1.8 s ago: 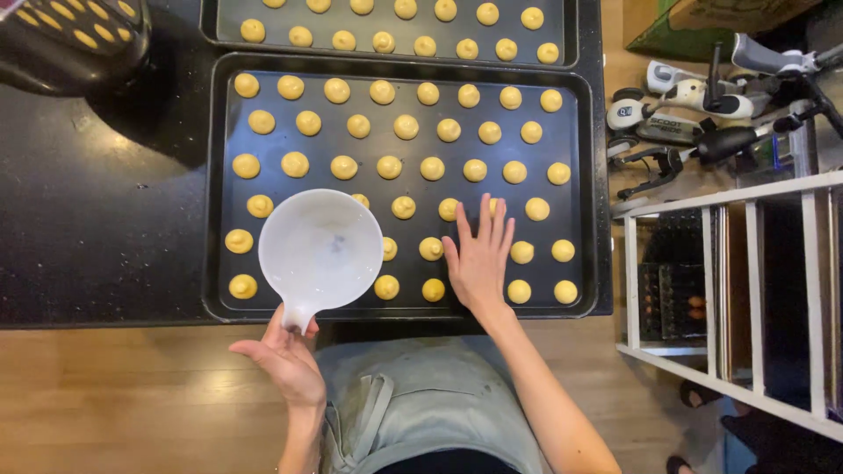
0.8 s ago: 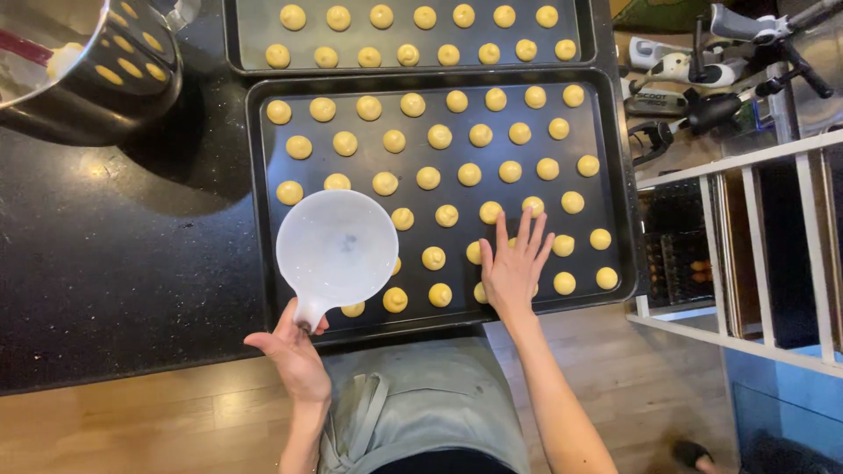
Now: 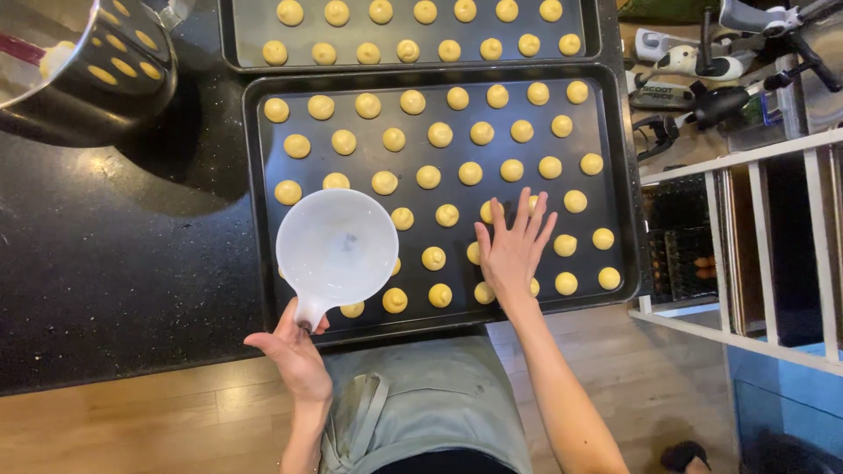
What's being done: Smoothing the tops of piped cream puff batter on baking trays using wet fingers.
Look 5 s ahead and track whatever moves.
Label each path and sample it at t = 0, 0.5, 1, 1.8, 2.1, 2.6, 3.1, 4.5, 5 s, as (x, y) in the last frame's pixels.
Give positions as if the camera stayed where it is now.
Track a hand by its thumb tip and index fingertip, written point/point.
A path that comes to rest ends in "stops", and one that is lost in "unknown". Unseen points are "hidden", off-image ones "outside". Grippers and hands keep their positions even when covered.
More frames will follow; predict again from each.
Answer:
white plastic measuring cup: (337, 249) (349, 251) (320, 255) (250, 266) (248, 265) (246, 261) (249, 259) (253, 258) (273, 276)
left hand: (248, 341)/(324, 310) (256, 330)/(326, 307) (210, 331)/(296, 303) (123, 350)/(230, 322) (125, 348)/(228, 324) (130, 347)/(231, 322) (128, 340)/(231, 319) (137, 337)/(233, 311) (150, 344)/(239, 325)
right hand: (479, 225)/(494, 200) (472, 291)/(478, 229) (459, 253)/(464, 216) (429, 223)/(448, 201) (436, 213)/(456, 193) (426, 217)/(442, 197) (405, 231)/(425, 201) (416, 227)/(447, 204) (256, 343)/(278, 279)

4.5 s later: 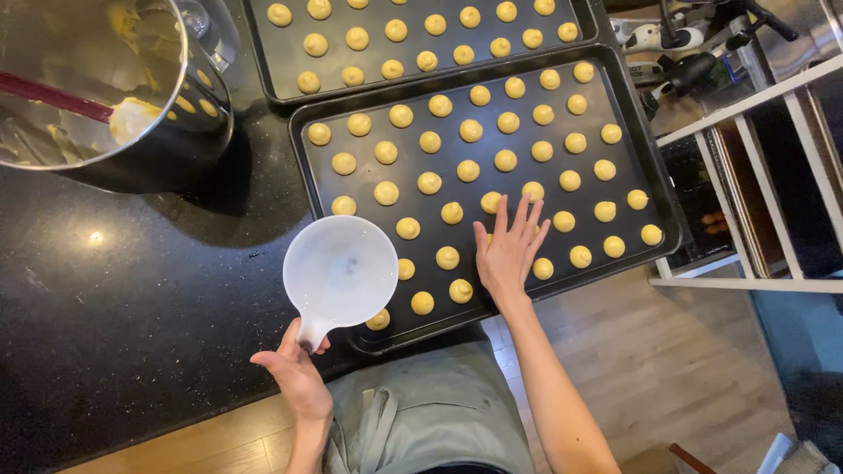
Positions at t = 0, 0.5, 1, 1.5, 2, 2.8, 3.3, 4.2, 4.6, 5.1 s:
white plastic measuring cup: (340, 273) (366, 285) (337, 284) (328, 285) (344, 282) (333, 285) (307, 297) (327, 302) (311, 297) (314, 297)
left hand: (255, 358)/(324, 327) (275, 361)/(335, 339) (250, 371)/(318, 342) (251, 384)/(317, 346) (273, 383)/(337, 353) (257, 387)/(327, 356) (229, 403)/(302, 363) (240, 394)/(310, 362) (229, 395)/(302, 361) (234, 397)/(305, 363)
right hand: (477, 225)/(503, 199) (388, 342)/(386, 284) (490, 236)/(496, 204) (496, 246)/(495, 206) (456, 223)/(458, 197) (450, 238)/(466, 205) (411, 244)/(424, 208) (419, 270)/(420, 236) (418, 247)/(438, 217) (414, 243)/(429, 210)

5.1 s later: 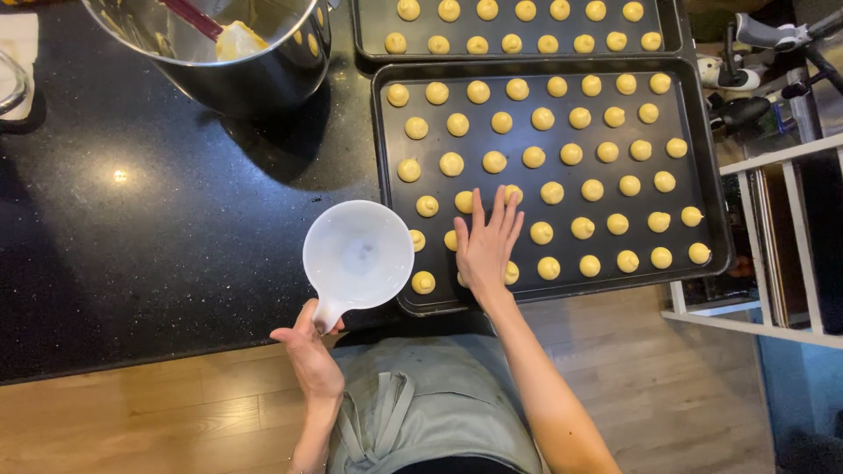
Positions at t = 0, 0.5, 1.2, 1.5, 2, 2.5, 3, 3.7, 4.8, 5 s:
white plastic measuring cup: (358, 255) (351, 260) (350, 259) (349, 257) (349, 257) (357, 253) (344, 259) (329, 265) (339, 261) (341, 261)
left hand: (275, 334)/(337, 318) (269, 342)/(332, 319) (268, 342)/(330, 314) (266, 341)/(332, 317) (267, 339)/(331, 317) (275, 332)/(337, 311) (264, 340)/(326, 323) (247, 351)/(314, 330) (258, 345)/(322, 324) (258, 346)/(325, 326)
right hand: (455, 221)/(474, 192) (418, 241)/(437, 207) (414, 241)/(431, 202) (412, 236)/(427, 199) (426, 218)/(440, 193) (420, 272)/(415, 218) (425, 258)/(422, 220) (401, 276)/(403, 234) (406, 267)/(419, 228) (402, 262)/(418, 224)

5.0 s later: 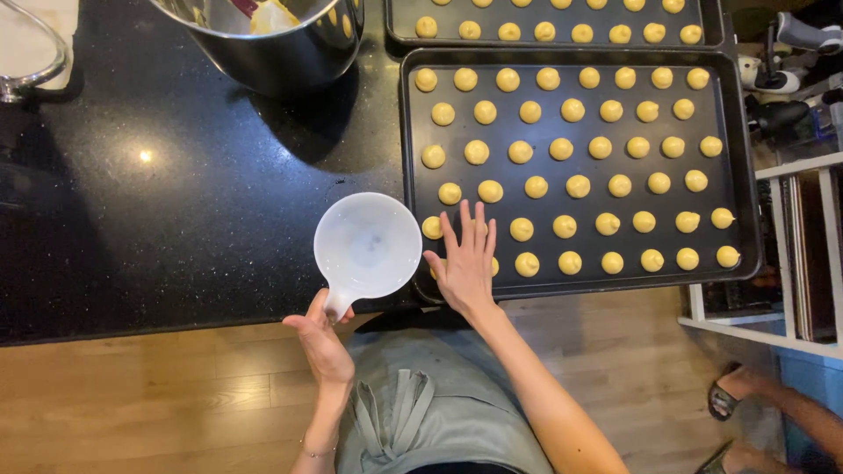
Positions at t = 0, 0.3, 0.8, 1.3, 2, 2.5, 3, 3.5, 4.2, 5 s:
white plastic measuring cup: (367, 246) (387, 251) (379, 265) (386, 273) (389, 276) (406, 269) (426, 275) (431, 275) (503, 266) (477, 266)
left hand: (286, 322)/(348, 309) (305, 324)/(359, 313) (320, 356)/(372, 322) (337, 373)/(386, 330) (352, 377)/(397, 336) (371, 372)/(412, 328) (394, 372)/(432, 335) (399, 374)/(437, 336) (453, 342)/(483, 322) (436, 349)/(467, 317)
right hand: (426, 252)/(444, 215) (446, 288)/(437, 234) (464, 239)/(461, 209) (501, 233)/(506, 199) (503, 253)/(504, 217) (545, 238)/(545, 205) (539, 227)/(544, 195) (522, 209)/(528, 182) (554, 308)/(549, 268) (576, 236)/(581, 204)

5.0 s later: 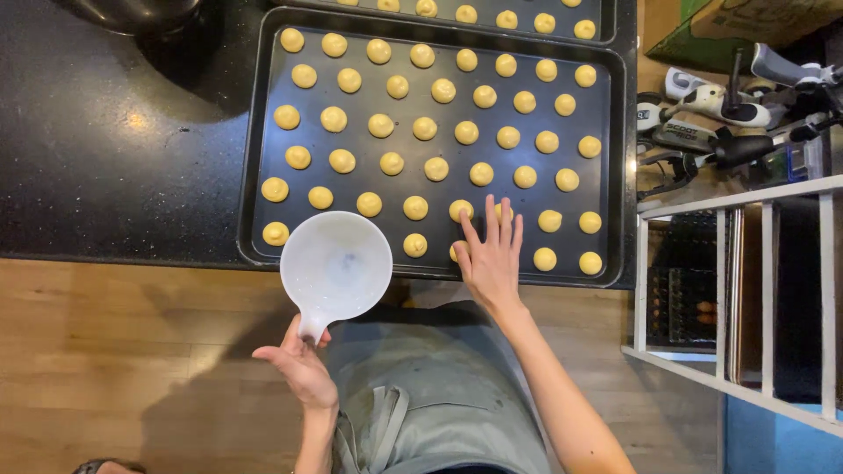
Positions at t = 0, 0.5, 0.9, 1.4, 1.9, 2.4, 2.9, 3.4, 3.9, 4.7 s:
white plastic measuring cup: (336, 267) (337, 269) (340, 268) (336, 267) (332, 275) (341, 281) (358, 278) (371, 274) (367, 277) (427, 267)
left hand: (257, 352)/(325, 319) (257, 354)/(325, 321) (259, 351)/(327, 320) (253, 350)/(324, 319) (252, 363)/(319, 322) (262, 372)/(329, 331) (281, 366)/(344, 330) (294, 358)/(354, 323) (291, 362)/(350, 324) (336, 331)/(397, 315)
right hand: (456, 244)/(464, 210) (457, 245)/(477, 213) (448, 255)/(474, 223) (459, 238)/(481, 210) (455, 233)/(482, 206) (508, 239)/(526, 217) (520, 242)/(545, 213) (559, 223)/(569, 203) (556, 231)/(577, 212) (612, 241)/(616, 218)

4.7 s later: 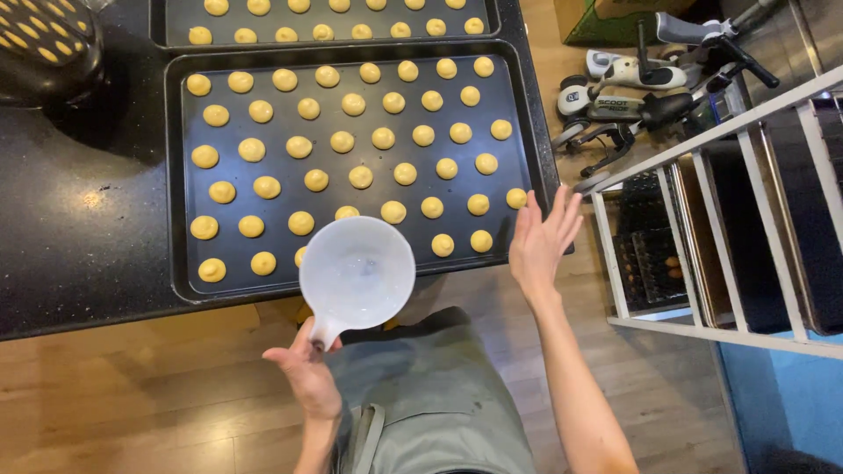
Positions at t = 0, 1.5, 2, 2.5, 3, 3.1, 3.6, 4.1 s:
white plastic measuring cup: (357, 274) (278, 280) (284, 285) (292, 285) (286, 290) (287, 293) (316, 302) (249, 309)
left hand: (268, 354)/(339, 328) (202, 385)/(279, 343) (200, 384)/(278, 342) (207, 381)/(285, 346) (204, 391)/(283, 349) (204, 393)/(284, 353) (224, 391)/(294, 363) (173, 419)/(250, 366)
right hand: (527, 213)/(529, 192) (472, 244)/(482, 215) (439, 253)/(445, 226) (439, 256)/(441, 229) (437, 241)/(443, 215) (437, 243)/(445, 218) (354, 350)/(338, 297) (386, 258)/(390, 228)

